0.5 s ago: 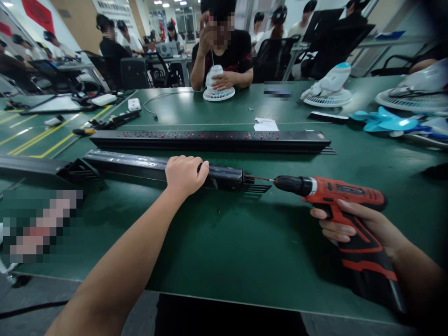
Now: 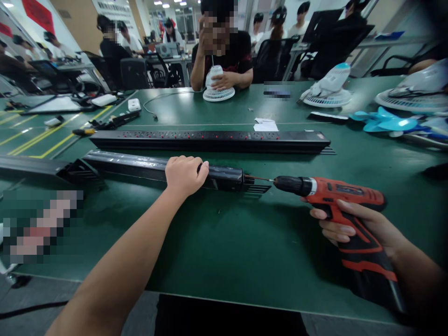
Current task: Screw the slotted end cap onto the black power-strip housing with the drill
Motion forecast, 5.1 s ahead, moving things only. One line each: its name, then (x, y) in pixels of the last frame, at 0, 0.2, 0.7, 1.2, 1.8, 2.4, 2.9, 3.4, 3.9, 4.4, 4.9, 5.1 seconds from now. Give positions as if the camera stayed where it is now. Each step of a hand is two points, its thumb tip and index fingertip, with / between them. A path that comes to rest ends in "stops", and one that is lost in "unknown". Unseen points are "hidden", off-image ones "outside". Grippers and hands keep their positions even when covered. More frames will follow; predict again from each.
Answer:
right hand: (337, 203)/(319, 205) (338, 203)/(321, 208) (339, 203)/(321, 204) (339, 204)/(318, 202) (338, 204)/(316, 201) (339, 204)/(318, 201) (339, 205)/(320, 206) (340, 207)/(316, 205) (341, 210)/(321, 214) stops

